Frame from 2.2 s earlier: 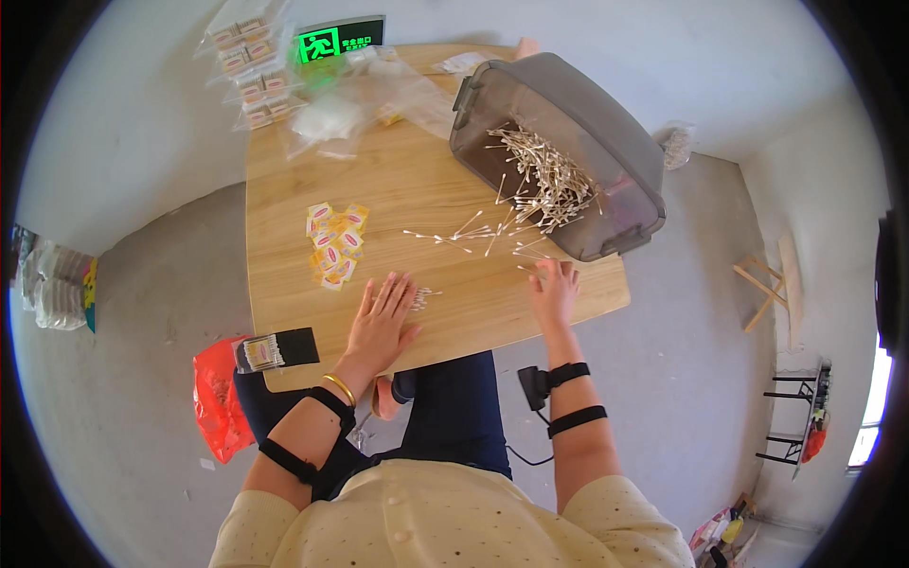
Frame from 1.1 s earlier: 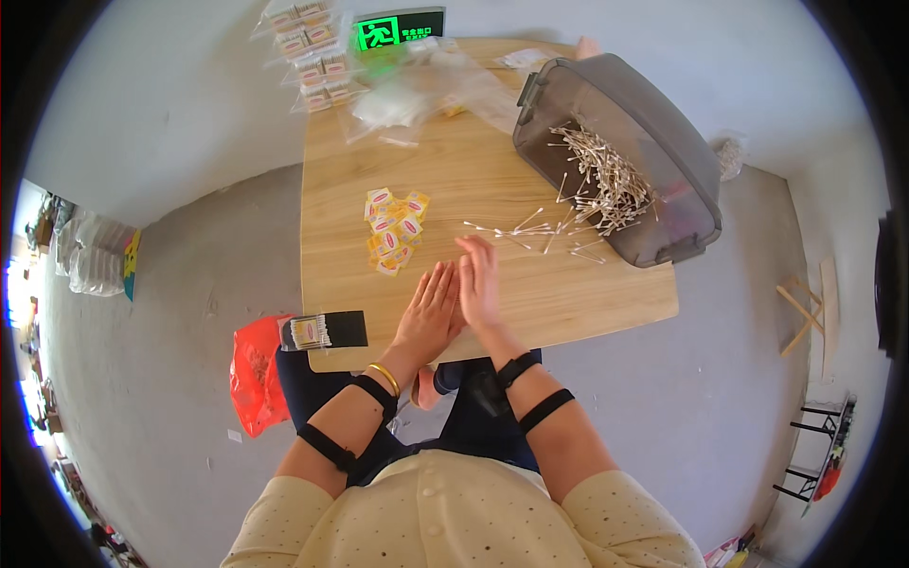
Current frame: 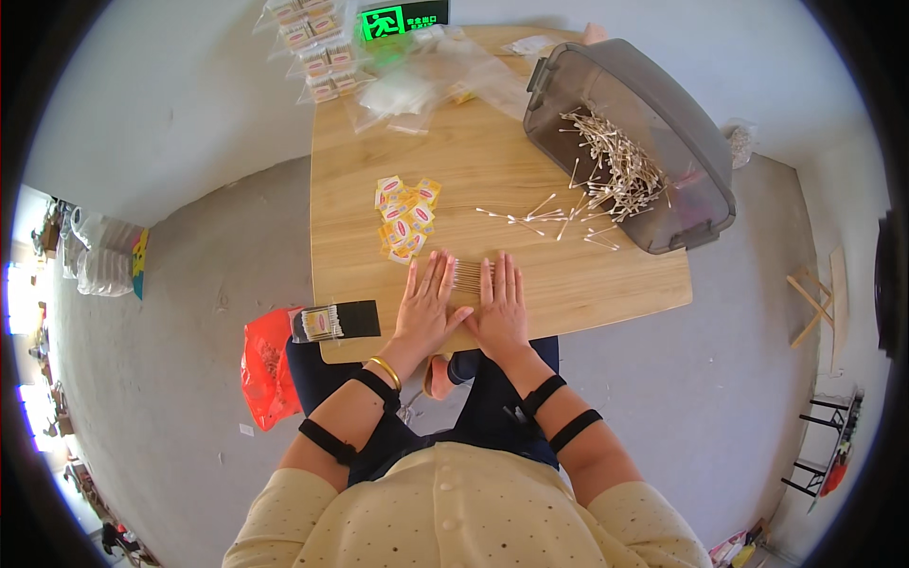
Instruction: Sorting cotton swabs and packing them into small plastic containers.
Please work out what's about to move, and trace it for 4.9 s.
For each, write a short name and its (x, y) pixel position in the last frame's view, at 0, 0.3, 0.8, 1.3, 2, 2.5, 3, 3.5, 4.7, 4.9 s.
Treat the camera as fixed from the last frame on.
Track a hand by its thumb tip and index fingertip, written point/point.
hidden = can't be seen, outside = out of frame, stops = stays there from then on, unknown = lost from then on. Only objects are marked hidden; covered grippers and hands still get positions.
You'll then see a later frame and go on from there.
first bunch of cotton swabs: (466, 275) (465, 279) (438, 294) (440, 287) (446, 287) (447, 287) (442, 282) (435, 292) stops
single cotton swab: hidden hidden hidden hidden hidden hidden hidden (427, 296) (335, 383) (305, 395)
left hand: (470, 309)/(448, 258) (473, 306)/(452, 258) (454, 318)/(422, 275) (443, 312)/(414, 267) (441, 302)/(439, 299) (439, 300)/(440, 297) (436, 288)/(433, 287) (418, 310)/(415, 302) (328, 393)/(323, 393) (300, 407)/(291, 407)
right hand: (461, 309)/(487, 261) (456, 303)/(479, 258) (437, 316)/(448, 269) (474, 323)/(494, 274) (485, 305)/(487, 295) (478, 309)/(477, 301) (480, 308)/(478, 301) (441, 299)/(438, 282) (352, 361)/(355, 355) (309, 377)/(315, 369)

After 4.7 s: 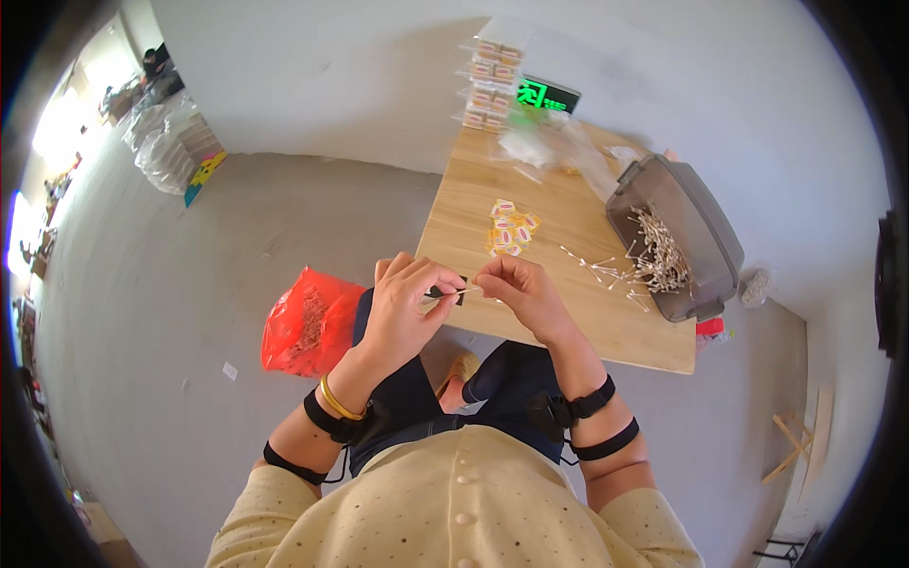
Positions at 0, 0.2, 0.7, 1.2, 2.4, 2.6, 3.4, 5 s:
single cotton swab: (457, 291) (425, 291) (324, 310) (265, 313) (328, 321) (364, 322) (511, 312) hidden
left hand: (449, 296)/(455, 287) (414, 299)/(416, 290) (324, 325)/(319, 310) (273, 327)/(269, 318) (315, 327)/(313, 308) (354, 325)/(349, 302) (479, 346)/(480, 326) (499, 348)/(513, 312)
right hand: (478, 281)/(476, 282) (440, 276)/(437, 279) (327, 348)/(332, 344) (289, 290)/(286, 277) (362, 293)/(348, 275) (379, 317)/(370, 305) (518, 320)/(521, 316) (521, 299)/(516, 293)

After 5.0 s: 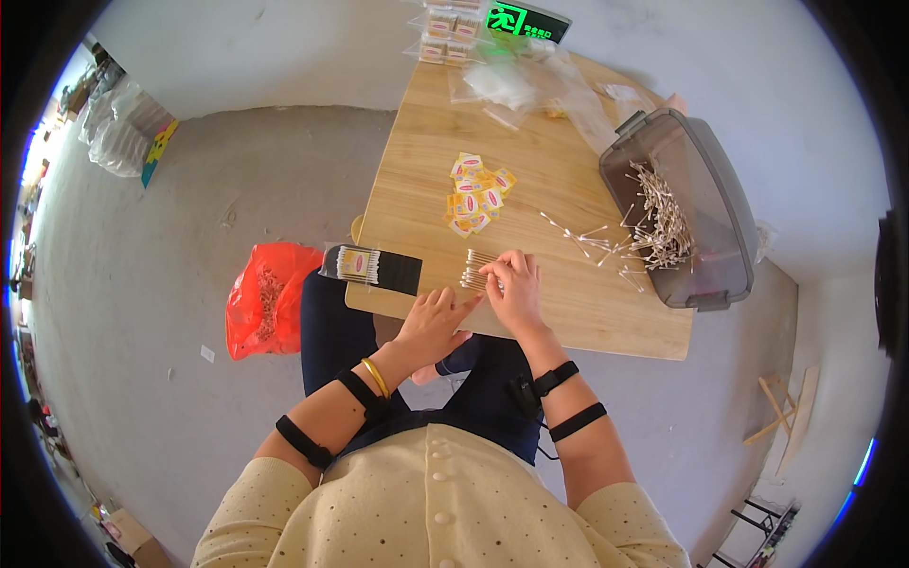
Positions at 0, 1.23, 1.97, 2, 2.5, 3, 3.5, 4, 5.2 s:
first bunch of cotton swabs: (481, 268) (479, 275) (474, 275) (475, 275) (476, 274) (396, 269) (388, 270) (378, 269) hidden
left hand: (466, 336)/(481, 295) (466, 335)/(482, 297) (483, 308)/(460, 254) (483, 309)/(460, 255) (353, 256)/(326, 230) (348, 236)/(337, 261) (348, 236)/(341, 263) (336, 235)/(335, 262) (306, 254)/(306, 252)
right hand: (492, 277)/(485, 271) (495, 271)/(488, 257) (463, 301)/(495, 258) (463, 301)/(495, 258) (452, 298)/(487, 254) (392, 292)/(417, 247) (373, 296)/(403, 248) (381, 295)/(417, 248) (555, 256)/(570, 241)

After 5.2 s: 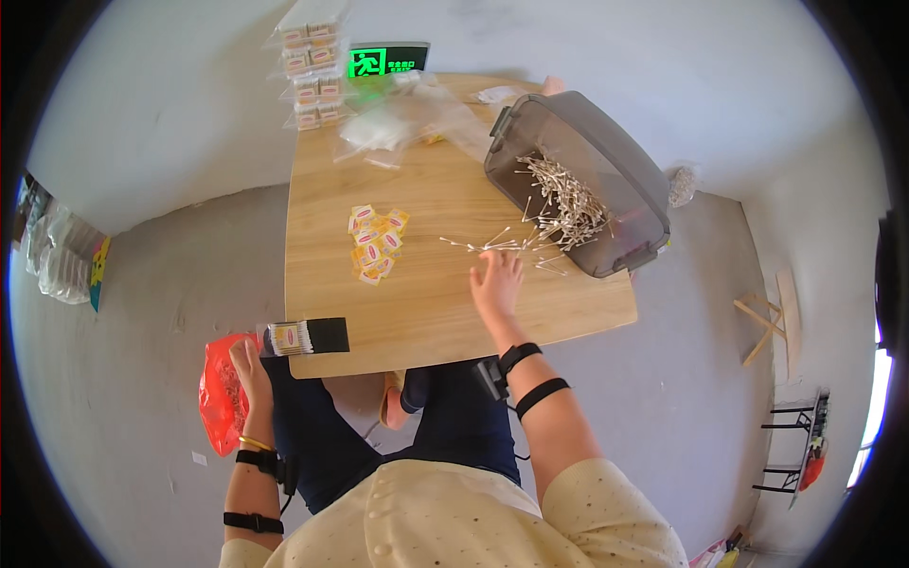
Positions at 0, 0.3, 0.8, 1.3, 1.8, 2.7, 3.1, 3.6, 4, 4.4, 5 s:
second bunch of cotton swabs: (493, 246) (480, 247) (416, 309) (437, 312) (431, 312) stops
left hand: (250, 340)/(251, 339) (284, 347)/(265, 337) (408, 351)/(398, 309) (417, 353)/(406, 311) (420, 354)/(413, 311) (429, 346)/(420, 305) (430, 346)/(417, 303) (426, 347)/(418, 305) (426, 347)/(422, 303) (428, 344)/(424, 302) (434, 345)/(421, 305)
right hand: (473, 272)/(481, 254) (478, 255)/(481, 249) (429, 312)/(429, 300) (449, 315)/(450, 305) (458, 288)/(459, 280) (415, 256)/(417, 253) (475, 256)/(492, 247) (473, 252)/(482, 247) (475, 283)/(478, 273) (540, 274)/(542, 267) (424, 284)/(426, 281)

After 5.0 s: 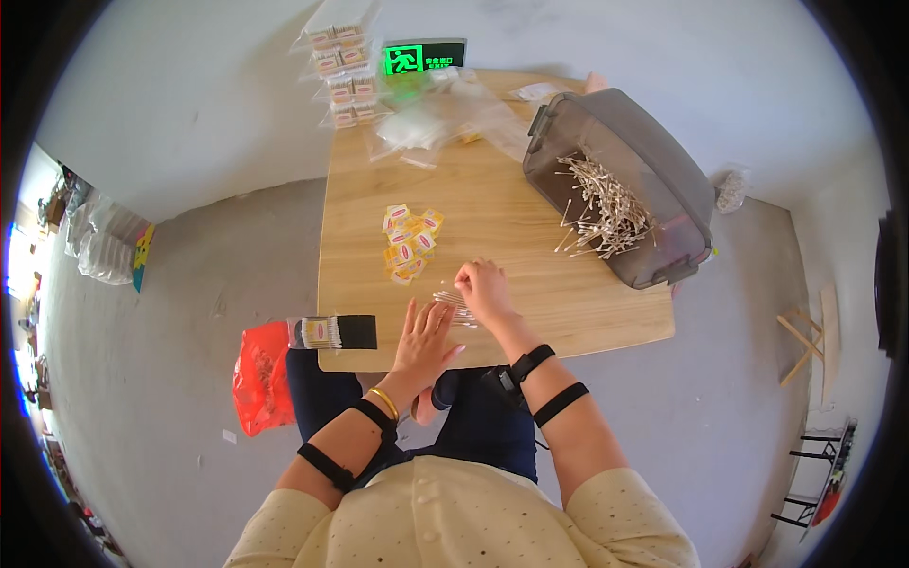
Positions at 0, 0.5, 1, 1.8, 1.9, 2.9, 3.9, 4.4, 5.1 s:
left hand: (462, 348)/(452, 306) (470, 335)/(464, 291) (449, 331)/(423, 287) (460, 324)/(444, 280) (459, 325)/(444, 281) (450, 342)/(425, 296) (464, 344)/(451, 297) (445, 336)/(419, 290) (437, 327)/(417, 289)
right hand: (457, 285)/(459, 282) (500, 300)/(502, 285) (456, 333)/(481, 285) (464, 329)/(469, 318) (465, 327)/(469, 320) (458, 334)/(471, 288) (469, 337)/(492, 295) (448, 348)/(471, 301) (434, 337)/(459, 295)

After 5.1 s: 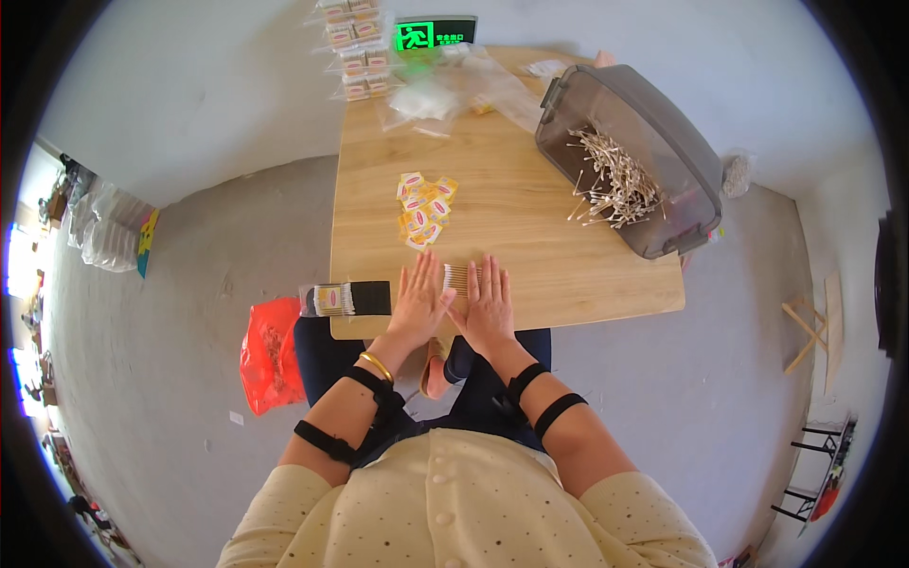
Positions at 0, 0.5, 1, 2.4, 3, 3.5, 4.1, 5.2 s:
second bunch of cotton swabs: (457, 280) (443, 282) (373, 296) (356, 299) hidden hidden hidden hidden
third bunch of cotton swabs: hidden hidden hidden hidden (591, 211) (591, 211) (481, 245) (488, 245)
left hand: (452, 293)/(431, 256) (316, 304)/(311, 294) (323, 278)/(327, 298) (321, 285)/(323, 299) (297, 290)/(296, 286) (310, 311)/(295, 299) (435, 314)/(430, 279) (462, 250)/(459, 247)
right hand: (449, 305)/(474, 262) (433, 310)/(454, 263) (377, 319)/(386, 273) (355, 328)/(373, 275) (482, 253)/(491, 237) (590, 219)/(584, 208) (493, 255)/(492, 242) (506, 263)/(512, 246)

